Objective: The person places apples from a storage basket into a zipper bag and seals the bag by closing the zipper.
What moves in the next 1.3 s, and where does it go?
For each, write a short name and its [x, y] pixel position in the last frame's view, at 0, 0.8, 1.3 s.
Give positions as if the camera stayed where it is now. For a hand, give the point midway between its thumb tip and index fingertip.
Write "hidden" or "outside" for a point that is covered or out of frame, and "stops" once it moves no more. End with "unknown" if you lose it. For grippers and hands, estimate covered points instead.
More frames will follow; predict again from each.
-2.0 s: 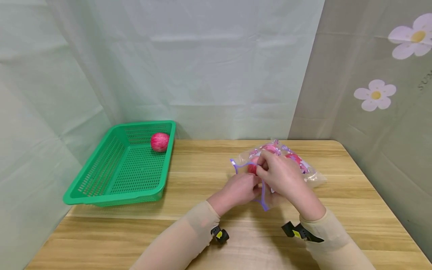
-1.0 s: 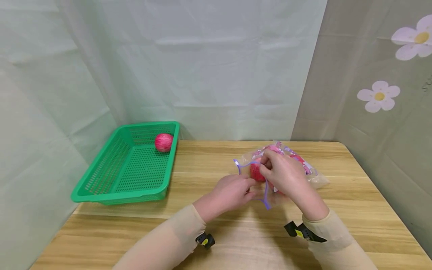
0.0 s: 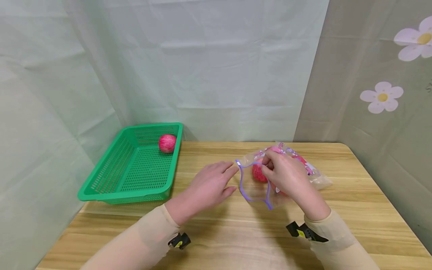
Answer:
left hand: [230, 179] [210, 167] unknown

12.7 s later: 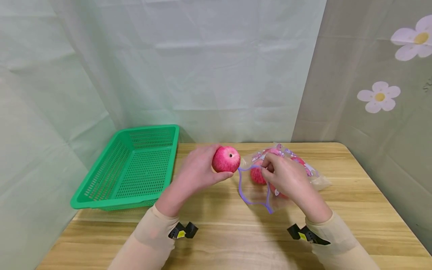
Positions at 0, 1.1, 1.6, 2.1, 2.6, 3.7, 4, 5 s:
red apple: [226, 160] [240, 181] [245, 185] [251, 189] [257, 186] [258, 188] [258, 188] [261, 186]
left hand: [220, 163] [235, 183] [239, 188] [246, 189] [252, 188] [249, 191] [246, 193] [251, 190]

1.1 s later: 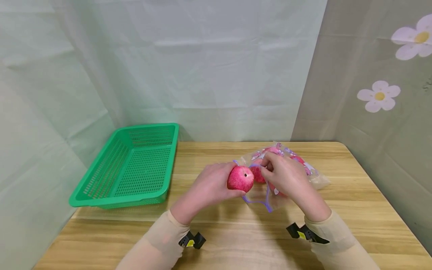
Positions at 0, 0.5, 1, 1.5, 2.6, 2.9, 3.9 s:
red apple: [240, 179] [245, 184] [250, 187] [257, 185] [257, 187] [257, 187] [261, 185]
left hand: [234, 182] [239, 187] [246, 188] [252, 186] [249, 190] [245, 191] [250, 189]

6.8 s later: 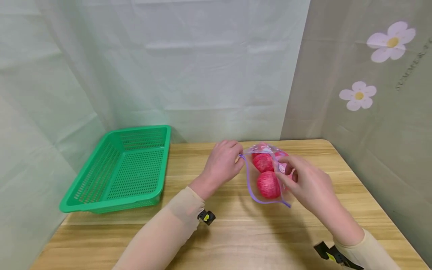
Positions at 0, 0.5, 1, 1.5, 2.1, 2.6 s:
red apple: [269, 184] [271, 184] [270, 180] [266, 164] [257, 159] [255, 155]
clear zipper bag with purple seal: [269, 173] [267, 174] [263, 171] [257, 164] [251, 160] [248, 158]
left hand: [233, 156] [233, 154] [229, 149] [219, 141] [208, 139] [204, 141]
right hand: [270, 170] [277, 194] [286, 199] [293, 174] [292, 155] [287, 142]

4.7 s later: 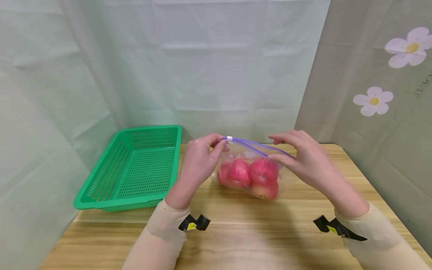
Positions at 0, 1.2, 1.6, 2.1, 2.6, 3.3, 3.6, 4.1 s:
right hand: [262, 150] [227, 146] [228, 147] [229, 148] [231, 149] [235, 150] [238, 151] [242, 153]

